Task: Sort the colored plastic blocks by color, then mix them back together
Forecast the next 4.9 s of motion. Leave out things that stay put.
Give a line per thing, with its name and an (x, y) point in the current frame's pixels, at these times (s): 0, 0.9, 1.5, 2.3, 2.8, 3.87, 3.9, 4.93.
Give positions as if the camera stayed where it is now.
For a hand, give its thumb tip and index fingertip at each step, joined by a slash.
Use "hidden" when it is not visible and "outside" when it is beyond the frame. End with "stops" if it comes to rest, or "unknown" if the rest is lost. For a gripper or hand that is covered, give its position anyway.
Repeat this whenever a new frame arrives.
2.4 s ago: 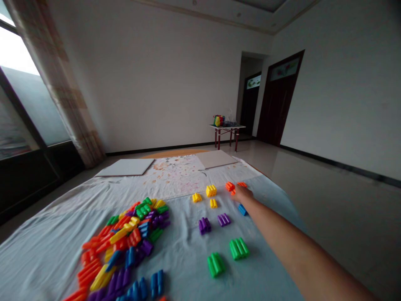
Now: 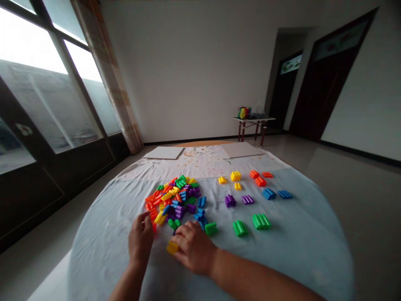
yellow ridged block: (173, 247) (190, 252) (223, 177) stops
green ridged block: (211, 228) (211, 228) (211, 228) (211, 228) (208, 239) (245, 250) (246, 249) (249, 241)
left hand: (149, 217)/(152, 214) (142, 225)/(146, 220) stops
right hand: (173, 260)/(173, 244) (191, 263)/(189, 247) (227, 179)/(222, 172) (207, 207)/(205, 204) (205, 248)/(205, 238) (254, 263)/(242, 245) (256, 262)/(243, 244) (255, 252)/(244, 234)

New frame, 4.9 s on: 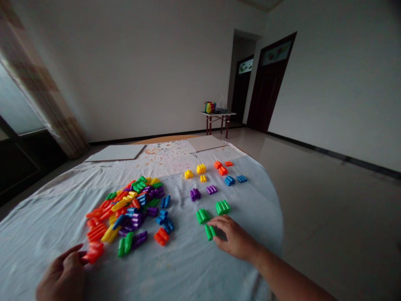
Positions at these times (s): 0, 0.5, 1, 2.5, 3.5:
green ridged block: (211, 232) (221, 228) (226, 226) stops
green ridged block: (125, 244) (125, 244) (125, 244) (178, 248) (204, 213)
right hand: (216, 240)/(206, 226) (226, 236)/(216, 222) (232, 233)/(223, 222) (175, 251)/(171, 237) (209, 219)/(197, 210)

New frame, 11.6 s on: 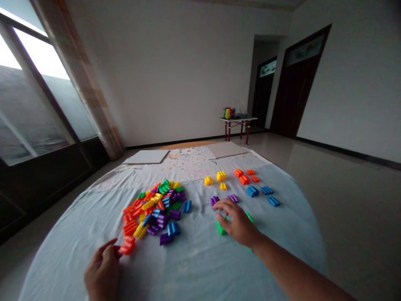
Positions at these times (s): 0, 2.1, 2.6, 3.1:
blue ridged block: (173, 229) (259, 197) (253, 186) hidden
right hand: (219, 215)/(213, 210) (264, 202)/(256, 193) (258, 189)/(250, 182) (241, 191)/(233, 185)

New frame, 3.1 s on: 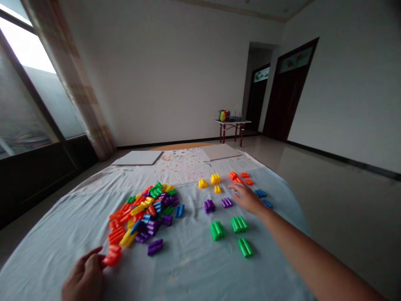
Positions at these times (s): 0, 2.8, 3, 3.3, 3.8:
blue ridged block: (179, 212) (246, 186) (247, 187) stops
right hand: (235, 194)/(227, 188) (251, 188)/(240, 181) (232, 194)/(221, 187) (172, 247)/(162, 241) (139, 239)/(143, 220)

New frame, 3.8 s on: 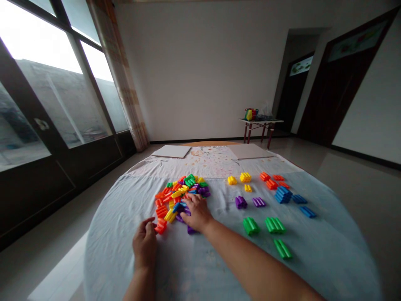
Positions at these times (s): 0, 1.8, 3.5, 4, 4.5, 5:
heap of mixed colored blocks: (182, 199) (187, 211) (188, 212) (187, 211) (190, 213) (190, 211)
left hand: (152, 223)/(155, 220) (179, 199)/(172, 195) (180, 192)/(177, 191) (185, 199)/(182, 196) (185, 190)/(183, 180) (183, 187)/(179, 184)
right hand: (181, 216)/(182, 201) (209, 257)/(201, 248) (205, 264)/(203, 243) (211, 267)/(203, 243) (207, 252)/(203, 243) (206, 247)/(202, 244)

